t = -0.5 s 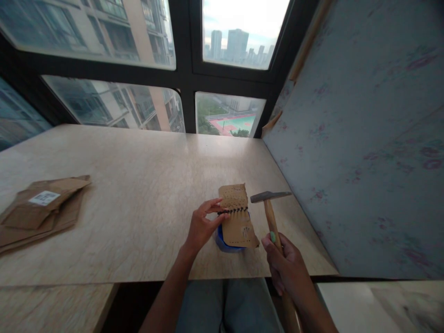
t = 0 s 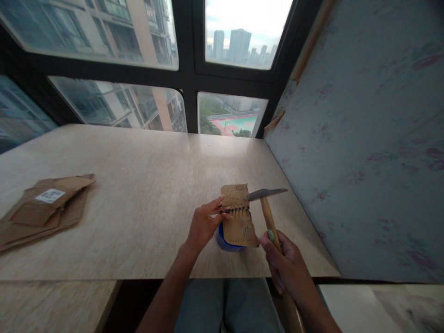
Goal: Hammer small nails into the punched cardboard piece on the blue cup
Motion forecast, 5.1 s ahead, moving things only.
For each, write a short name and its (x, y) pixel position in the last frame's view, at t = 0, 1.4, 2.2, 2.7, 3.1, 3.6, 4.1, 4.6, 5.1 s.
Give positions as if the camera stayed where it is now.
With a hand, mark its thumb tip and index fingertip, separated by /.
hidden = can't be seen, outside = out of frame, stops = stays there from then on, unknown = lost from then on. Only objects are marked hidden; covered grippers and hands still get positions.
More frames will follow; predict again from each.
wooden-handled hammer: (271, 225) (246, 226) (267, 220) (280, 225) (290, 233) (284, 235) (281, 234) (272, 229) (251, 223)
left hand: (227, 215)/(226, 197) (225, 213)/(213, 187) (230, 213)/(217, 186) (230, 214)/(217, 187) (228, 211)/(217, 190) stops
right hand: (261, 235)/(265, 246) (254, 250)/(255, 256) (268, 240)/(273, 256) (278, 246)/(284, 264) (285, 251)/(290, 271) (281, 254)/(284, 272) (279, 254)/(281, 272) (272, 251)/(274, 267) (253, 242)/(256, 254)

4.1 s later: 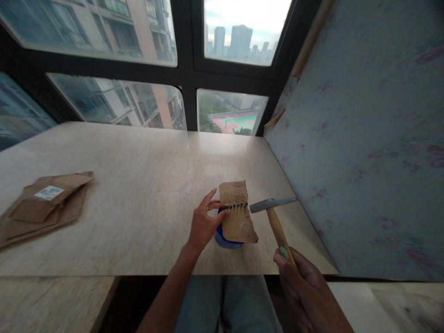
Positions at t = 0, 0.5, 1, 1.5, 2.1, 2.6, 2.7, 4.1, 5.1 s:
wooden-handled hammer: (278, 232) (270, 227) (249, 220) (255, 220) (263, 222) (264, 223) (265, 223) (275, 227) (293, 248)
left hand: (227, 210)/(216, 188) (227, 209)/(217, 188) (228, 210)/(217, 190) (228, 210)/(217, 190) (228, 209)/(217, 190) (227, 209)/(217, 190) (227, 209)/(218, 190) (231, 210)/(220, 189) (219, 225)/(205, 201)
right hand: (276, 252)/(278, 269) (268, 249)/(270, 265) (250, 240)/(253, 252) (256, 241)/(262, 257) (264, 242)/(266, 259) (264, 242)/(268, 260) (266, 242)/(269, 259) (275, 246)/(277, 264) (288, 266)/(289, 279)

